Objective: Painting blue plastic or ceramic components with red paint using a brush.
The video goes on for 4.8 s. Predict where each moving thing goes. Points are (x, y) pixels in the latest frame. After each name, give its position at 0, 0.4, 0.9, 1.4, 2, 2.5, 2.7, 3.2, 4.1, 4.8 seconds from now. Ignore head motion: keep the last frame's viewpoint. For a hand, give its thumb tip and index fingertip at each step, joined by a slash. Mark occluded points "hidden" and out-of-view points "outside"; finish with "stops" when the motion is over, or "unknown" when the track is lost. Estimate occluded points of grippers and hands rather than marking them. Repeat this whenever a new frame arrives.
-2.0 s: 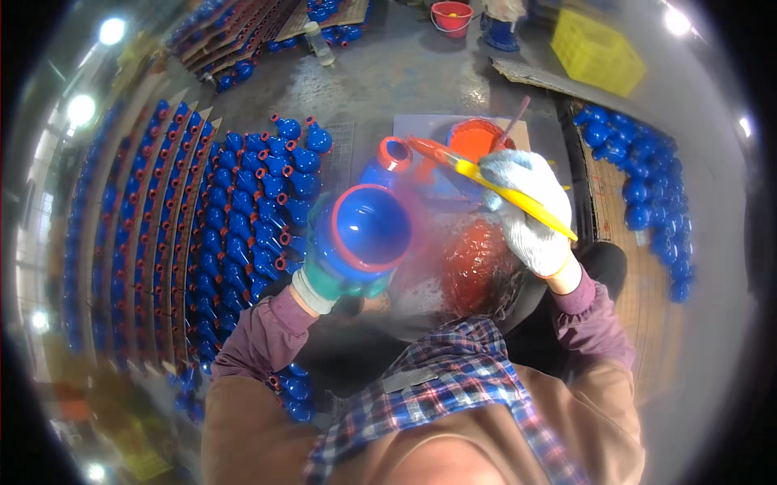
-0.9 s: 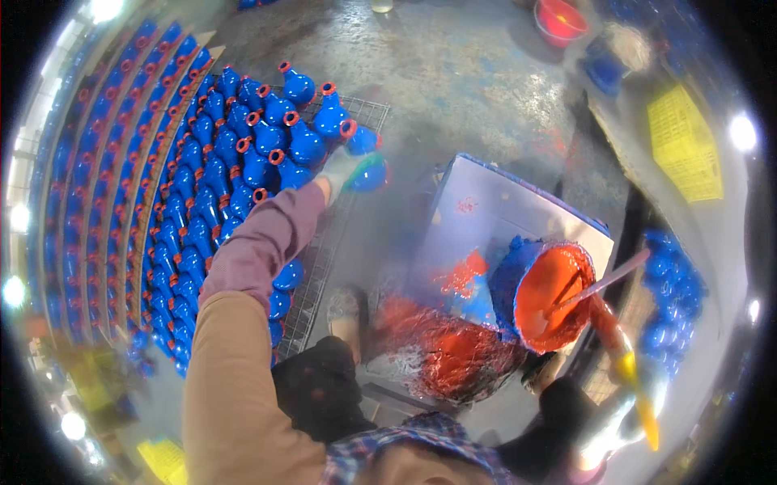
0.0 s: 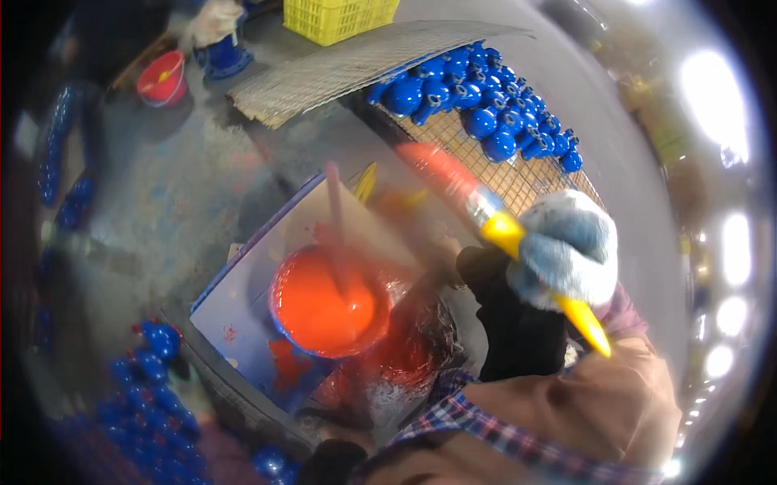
yellow-handled paintbrush: (507, 235) (483, 113) (432, 103) (508, 151) (584, 361) (535, 305) (537, 316) (480, 385) (513, 378) (583, 367)
blue bulb-shaped pipe housing: (433, 97) (433, 97) (424, 105) (488, 190) (482, 416) (434, 427) (452, 456) (478, 453) (474, 447) (445, 435)
left hand: (187, 374)/(171, 367) (240, 440)/(225, 439) (229, 445)/(214, 443) outside (492, 395)/(466, 381) (450, 447)/(423, 435) (467, 470)/(453, 476) (480, 477)/(506, 461) (471, 473)/(505, 457) (450, 447)/(447, 449)
right hand: (497, 282)/(496, 258) (468, 129)/(466, 112) (413, 120)/(418, 110) (483, 169)/(494, 156) (560, 404)/(563, 370) (583, 272)/(534, 287) (563, 293)/(533, 298) (488, 402)/(459, 375) (512, 386)/(499, 378) (573, 373)/(577, 369)

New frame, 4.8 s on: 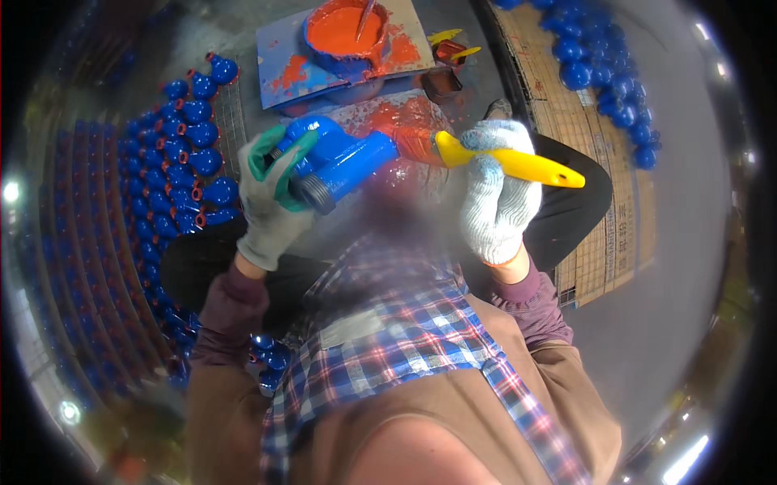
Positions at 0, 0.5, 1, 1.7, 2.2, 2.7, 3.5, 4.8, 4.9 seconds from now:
yellow-handled paintbrush: (486, 156) (433, 145) (436, 150) (483, 138) (431, 190) (458, 165) (476, 79) (448, 43) (438, 37)
blue bulb-shaped pipe housing: (334, 158) (366, 178) (339, 180) (340, 194) (340, 200) (340, 196) (311, 162) (303, 156) (325, 164)
left hand: (331, 187)/(314, 137) (362, 184)/(364, 163) (309, 162)/(372, 159) (286, 171)/(325, 165) (290, 180)/(323, 169) (277, 176)/(317, 166) (259, 163)/(312, 134) (296, 166)/(278, 118) (314, 196)/(324, 168)
right hand: (472, 157)/(472, 137) (423, 154)/(429, 133) (443, 168)/(429, 149) (481, 149)/(484, 123) (428, 194)/(422, 169) (456, 175)/(460, 150) (486, 77)/(479, 66) (463, 32)/(451, 46) (452, 20)/(438, 35)

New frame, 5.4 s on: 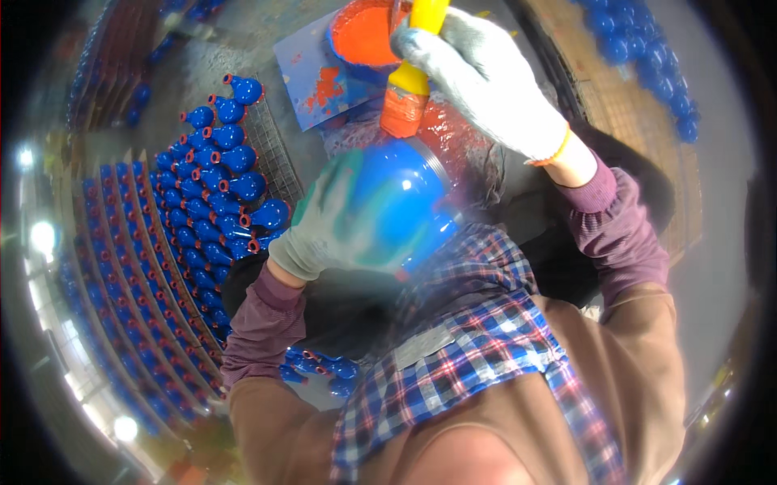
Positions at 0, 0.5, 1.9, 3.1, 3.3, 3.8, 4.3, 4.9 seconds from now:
yellow-handled paintbrush: (416, 58) (481, 90) (466, 56) (497, 123) (480, 128) (459, 133) (495, 130) (476, 106)
blue bulb-shaped pipe housing: (398, 204) (379, 204) (373, 159) (388, 157) (391, 164) (380, 159) (356, 177) (369, 164)
left hand: (393, 226)/(423, 218) (393, 219)/(347, 152) (361, 165)/(327, 117) (394, 166)/(366, 133) (390, 165)/(384, 137) (334, 135)/(400, 138) (308, 157)/(380, 155) (365, 184)/(364, 148)
right hand: (409, 52)/(405, 44) (469, 102)/(457, 75) (466, 36)/(460, 48) (483, 127)/(491, 107) (470, 130)/(475, 110) (471, 156)/(461, 130) (507, 161)/(503, 134) (471, 123)/(477, 95)

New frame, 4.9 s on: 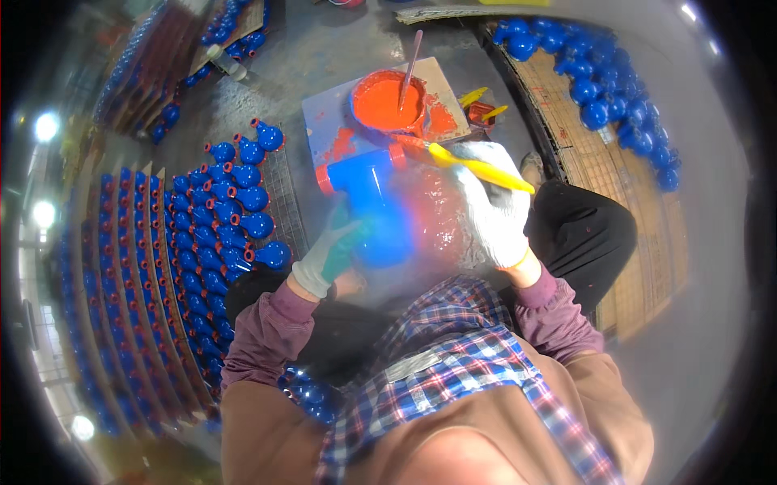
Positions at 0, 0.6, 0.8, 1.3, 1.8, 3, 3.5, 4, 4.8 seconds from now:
yellow-handled paintbrush: (461, 164) (483, 150) (489, 175) (460, 202) (457, 186) (522, 169) (534, 176) (632, 147) (657, 132)
blue bulb-shaped pipe housing: (374, 212) (377, 213) (378, 207) (382, 209) (365, 204) (269, 201) (272, 176) hidden hidden
blue bulb-shaped pipe housing: (595, 115) (595, 115) (595, 115) (595, 115) (595, 115) (595, 115) (595, 115) (595, 115) (627, 162)
left hand: (369, 228)/(371, 199) (379, 238)/(372, 186) (393, 238)/(377, 186) (405, 214)/(395, 193) (365, 181)/(394, 171) (290, 191)/(292, 201) (296, 176)/(270, 189) (257, 244)/(256, 237) (233, 221)/(228, 216)
right hand: (457, 177)/(462, 154) (483, 156)/(481, 134) (476, 175)/(477, 163) (448, 207)/(451, 193) (459, 198)/(456, 178) (519, 193)/(523, 168) (544, 179)/(547, 181) (607, 172)/(605, 142) (639, 141)/(645, 135)

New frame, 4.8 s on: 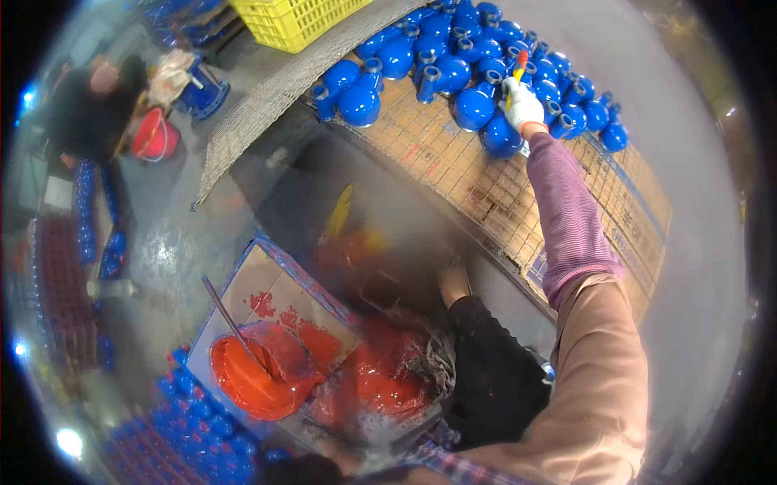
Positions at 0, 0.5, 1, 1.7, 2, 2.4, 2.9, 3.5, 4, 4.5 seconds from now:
yellow-handled paintbrush: (516, 75) (537, 125) outside (409, 420) (313, 372) (287, 352) (341, 422) (350, 477) outside (381, 480)
blue bulb-shaped pipe housing: (503, 133) (527, 183) outside (346, 484) outside outside (316, 484) (322, 484) (313, 473) (320, 471)
left hand: (219, 435)/(213, 430) (227, 467)/(220, 463) outside outside/(331, 482) outside outside outside outside outside (321, 484)/outside
right hand: (502, 102)/(505, 90) (524, 160)/(524, 153) outside (445, 424)/(395, 401) (307, 384)/(303, 360) (281, 367)/(287, 345) (330, 426)/(336, 408) outside/(335, 467) outside/(407, 484) outside/(362, 476)

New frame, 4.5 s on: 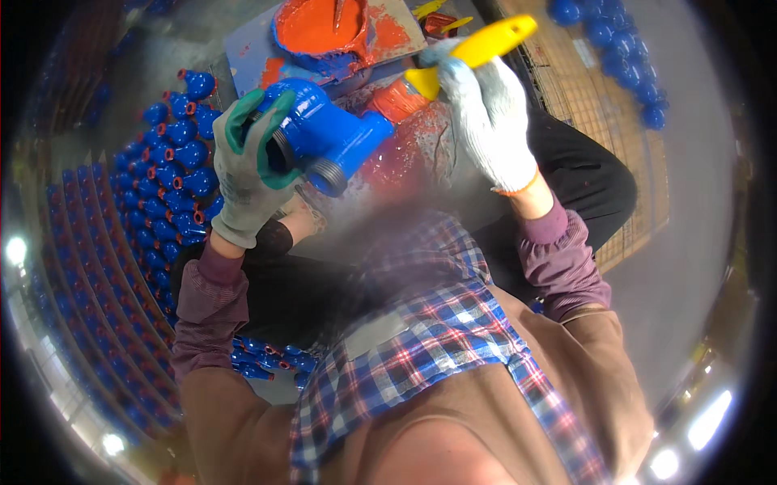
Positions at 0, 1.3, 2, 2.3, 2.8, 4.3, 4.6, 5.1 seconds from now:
yellow-handled paintbrush: (447, 68) (419, 155) (424, 150) (426, 134) (507, 91) (392, 1) (372, 8) (420, 7)
blue bulb-shaped pipe housing: (318, 131) (325, 172) (334, 183) (333, 177) (260, 179) (234, 134) (241, 139) (283, 158)
left hand: (305, 154)/(290, 99) (270, 160)/(309, 146) (293, 182)/(314, 149) (297, 191)/(309, 141) (232, 178)/(284, 138) (187, 142)/(238, 109) (190, 141)/(255, 113) (267, 163)/(223, 117)
right hand: (440, 75)/(426, 61) (429, 172)/(417, 150) (420, 166)/(420, 141) (423, 147)/(426, 125) (515, 97)/(514, 76) (377, 1)/(397, 0) (358, 12)/(378, 12) outside/(422, 5)

